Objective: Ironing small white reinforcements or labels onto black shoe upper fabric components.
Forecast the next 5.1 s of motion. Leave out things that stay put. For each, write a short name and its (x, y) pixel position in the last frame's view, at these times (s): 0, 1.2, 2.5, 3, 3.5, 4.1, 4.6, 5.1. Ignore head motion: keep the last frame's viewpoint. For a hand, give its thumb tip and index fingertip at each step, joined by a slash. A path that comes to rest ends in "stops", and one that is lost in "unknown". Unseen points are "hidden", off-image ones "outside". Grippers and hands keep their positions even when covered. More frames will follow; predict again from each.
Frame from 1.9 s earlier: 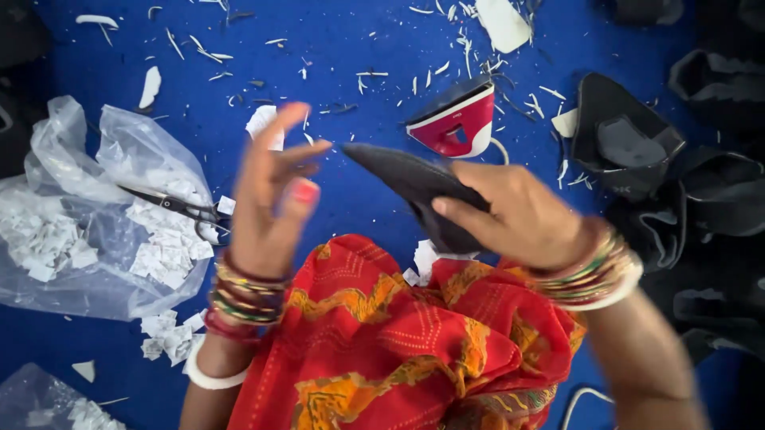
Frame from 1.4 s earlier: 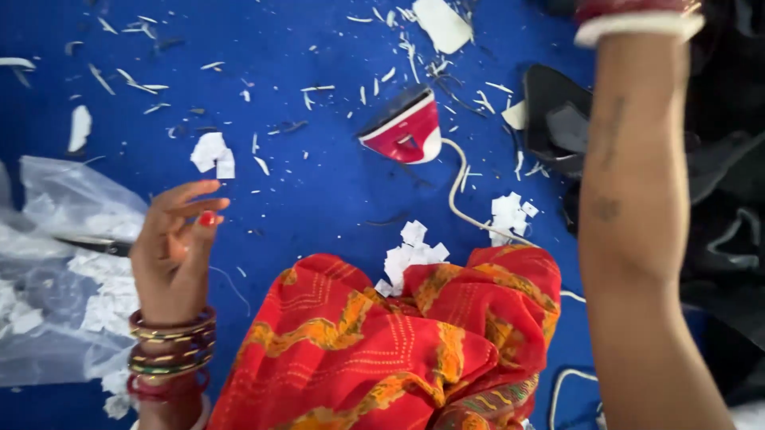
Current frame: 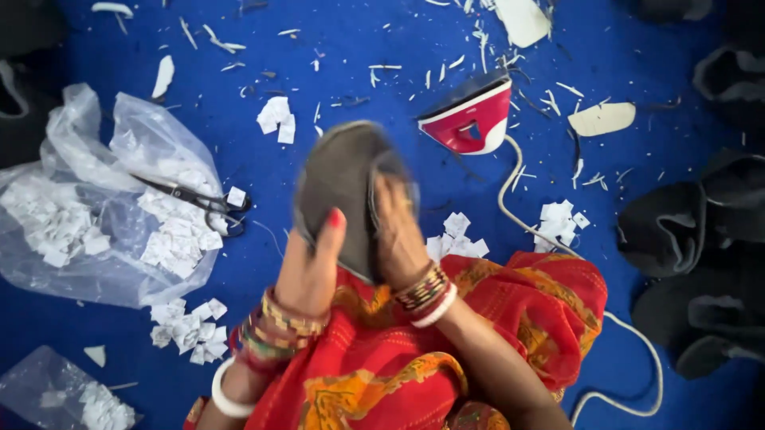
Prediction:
pink and white electric iron: (469, 117) (469, 117) (469, 121) (433, 155) (415, 157) (415, 174) (410, 170) (465, 85)
black shoe upper: (350, 197) (365, 208) (368, 221) (360, 221) (356, 215) (363, 221) (361, 218) (370, 217)
small white label: hidden (297, 131) (411, 175) (408, 173) hidden hidden hidden (413, 174)
left hand: (336, 213)/(328, 172) (399, 225)/(396, 192) (406, 219)/(408, 178) (405, 214)/(406, 176) (404, 223)/(396, 200) (393, 238)/(344, 163) (391, 236)/(342, 161) (397, 234)/(355, 173)
right hand: (368, 230)/(374, 179) (297, 129)/(300, 123) (479, 135)/(496, 124) (408, 166)/(441, 157) (392, 172)/(416, 155) (398, 173)/(422, 155) (392, 168)/(417, 152) (517, 80)/(486, 90)

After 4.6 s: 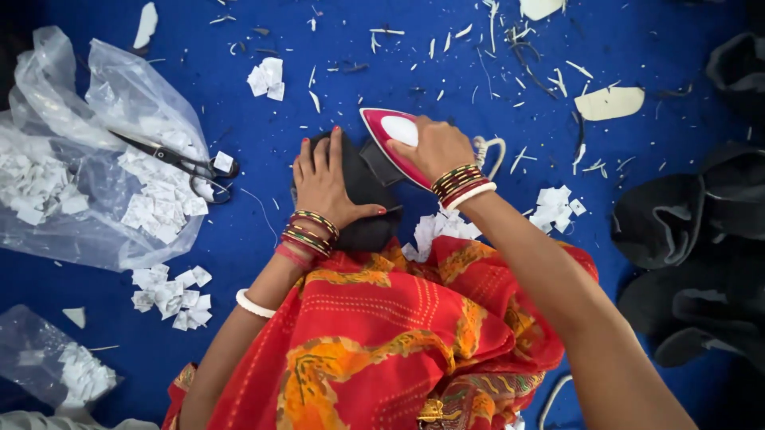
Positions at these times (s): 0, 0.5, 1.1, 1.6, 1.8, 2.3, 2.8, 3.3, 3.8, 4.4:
pink and white electric iron: (406, 143) (470, 53) (494, 100) stops
black shoe upper: (353, 193) (361, 193) (366, 222) outside hidden hidden hidden hidden hidden hidden
black shoe upper: (657, 221) (657, 221) (657, 221) (657, 221) (657, 221) (665, 217) (578, 300) (358, 186) (326, 221) (344, 175)
small white label: hidden (410, 148) (394, 180) hidden hidden hidden hidden hidden hidden hidden
left hand: (383, 213)/(335, 129) (389, 211)/(348, 143) (366, 209)/(360, 193) (344, 268)/(317, 222) (337, 204)/(333, 198) (360, 227)/(354, 215) (401, 219)/(402, 157) (283, 181)/(309, 166) (318, 218)/(313, 154) (370, 192)/(377, 172)
right hand: (387, 140)/(415, 124) (527, 51)/(492, 59) (465, 205)/(469, 173) outside (742, 75)/(748, 60) (633, 233)/(674, 231) outside/(760, 275) (469, 193)/(477, 167) (357, 205)/(336, 175) (469, 216)/(465, 197)

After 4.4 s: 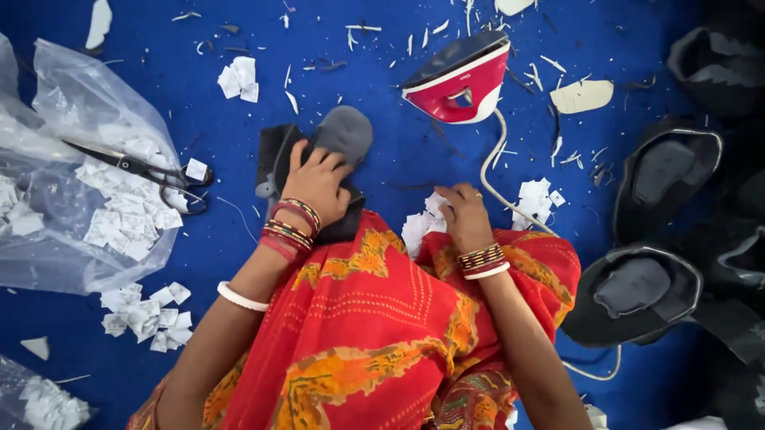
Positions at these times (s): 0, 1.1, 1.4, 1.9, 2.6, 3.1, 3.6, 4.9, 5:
pink and white electric iron: (459, 81) (459, 81) (459, 81) (453, 81) (365, 93) (356, 111) (363, 130) (453, 91) (453, 95)
black shoe upper: (313, 173) (309, 181) (309, 181) (312, 183) (309, 172) (314, 178) (315, 186) (319, 190) (306, 190)
small white label: hidden (347, 128) (347, 130) (349, 134) (348, 119) hidden hidden (348, 148) (333, 171)
left hand: (340, 189)/(346, 168) (348, 189)/(338, 132) (348, 190)/(337, 132) (349, 189)/(339, 132) (340, 188)/(342, 154) (337, 190)/(327, 151) (339, 208)/(291, 138) (299, 172)/(278, 131) (276, 175)/(262, 135)
right hand: (443, 208)/(437, 189) (354, 124)/(356, 120) (351, 125)/(353, 121) (457, 104)/(484, 93) (336, 94)/(367, 79) (330, 109)/(357, 95) (339, 129)/(366, 112) (504, 106)/(481, 95) (512, 127)/(497, 120)

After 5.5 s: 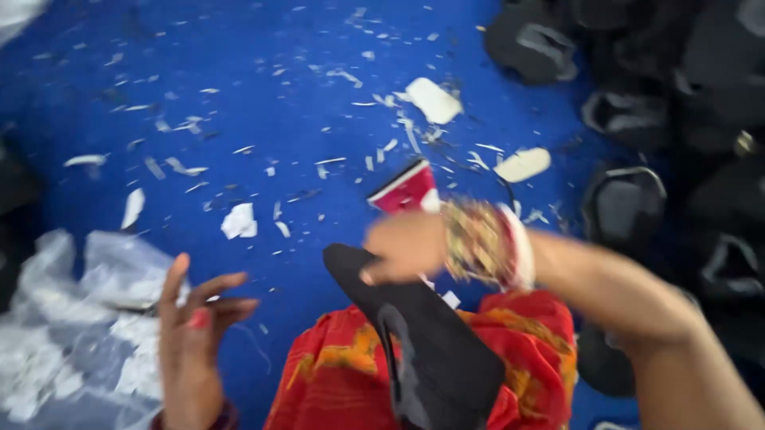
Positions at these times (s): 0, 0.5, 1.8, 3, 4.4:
black shoe upper: (624, 211) (624, 211) (286, 285) (317, 283) (311, 285)
small white label: hidden hidden hidden (408, 270) (333, 231)
left hand: (199, 310)/(175, 261) (214, 285)/(197, 246) (214, 314)/(234, 305) (336, 278)/(320, 265) (340, 276)/(328, 234)
right hand: (353, 266)/(379, 254) (560, 159)/(572, 145) (307, 324)/(283, 263) (411, 268)/(409, 263) (396, 215)/(421, 202)

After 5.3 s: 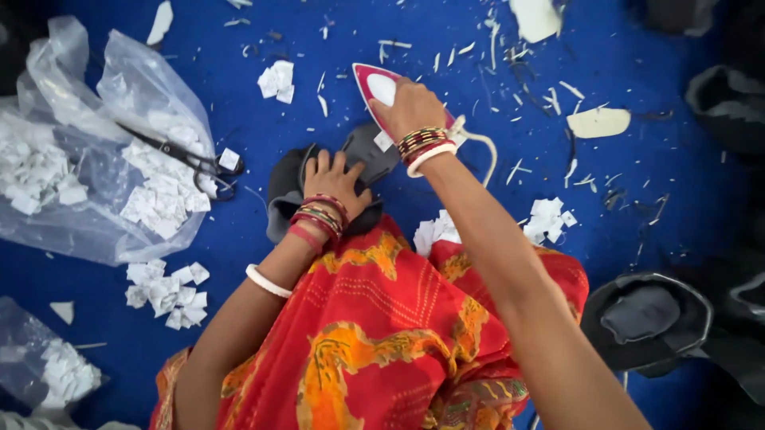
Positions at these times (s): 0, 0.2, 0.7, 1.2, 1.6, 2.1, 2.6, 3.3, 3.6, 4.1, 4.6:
pink and white electric iron: (402, 105) (388, 135) (390, 145) (439, 41) (482, 104) stops
black shoe upper: (325, 188) (320, 191) (320, 192) (324, 185) (318, 206) (478, 286) hidden hidden hidden hidden hidden
black shoe upper: (647, 320) (647, 320) (647, 320) (647, 320) (647, 320) (647, 320) (647, 320) (622, 318) (716, 155) (349, 161) (359, 211)
small white label: (384, 141) (384, 141) (384, 141) (384, 141) (350, 153) hidden hidden hidden hidden hidden hidden
left hand: (369, 194)/(361, 165) (368, 194)/(359, 166) (366, 192)/(356, 164) (368, 191)/(356, 161) (330, 189)/(341, 164) (327, 225)/(308, 136) (313, 186)/(321, 139) (355, 202)/(367, 170) (352, 194)/(363, 158) (303, 143)/(321, 159) (364, 188)/(370, 159)
right hand: (372, 103)/(403, 94) (363, 130)/(392, 117) (366, 138)/(392, 123) (471, 41)/(457, 51) (531, 137)/(517, 135) (447, 231)/(450, 215) (689, 116)/(689, 119) (669, 258)/(656, 278) (647, 242)/(679, 228) (363, 224)/(379, 173) (363, 177)/(341, 152)

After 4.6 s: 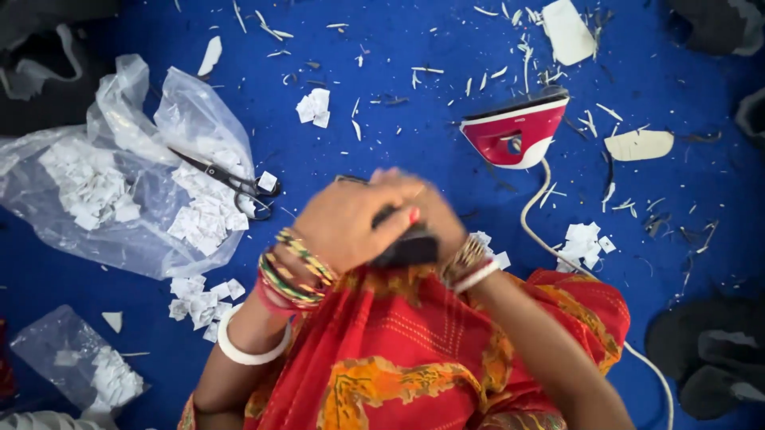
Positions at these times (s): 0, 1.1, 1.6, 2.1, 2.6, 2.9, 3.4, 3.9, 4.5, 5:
pink and white electric iron: (515, 131) (515, 131) (515, 131) (515, 131) (448, 144) (436, 131) (422, 138) (433, 147) (513, 125) (554, 145)
black shoe upper: (394, 233) (378, 200) (386, 199) (383, 196) (382, 200) (384, 196) (380, 193) (382, 197) (400, 199) (437, 280)
small white label: (267, 182) (359, 158) (415, 158) (414, 156) (414, 158) (416, 151) hidden hidden (429, 150) hidden
left hand: (402, 212)/(407, 185) (403, 219)/(402, 189) (404, 206)/(408, 162) (405, 202)/(406, 157) (407, 204)/(406, 157) (405, 205)/(412, 179) (402, 204)/(404, 190) (401, 205)/(403, 192) (404, 209)/(405, 170) (418, 274)/(425, 237)
right hand: (397, 201)/(377, 176) (374, 160)/(370, 154) (420, 159)/(423, 160) (480, 170)/(504, 168) (429, 139)/(453, 123) (408, 130)/(435, 119) (394, 142)/(418, 129) (405, 156)/(426, 141) (562, 135)/(537, 129) (455, 279)/(459, 249)

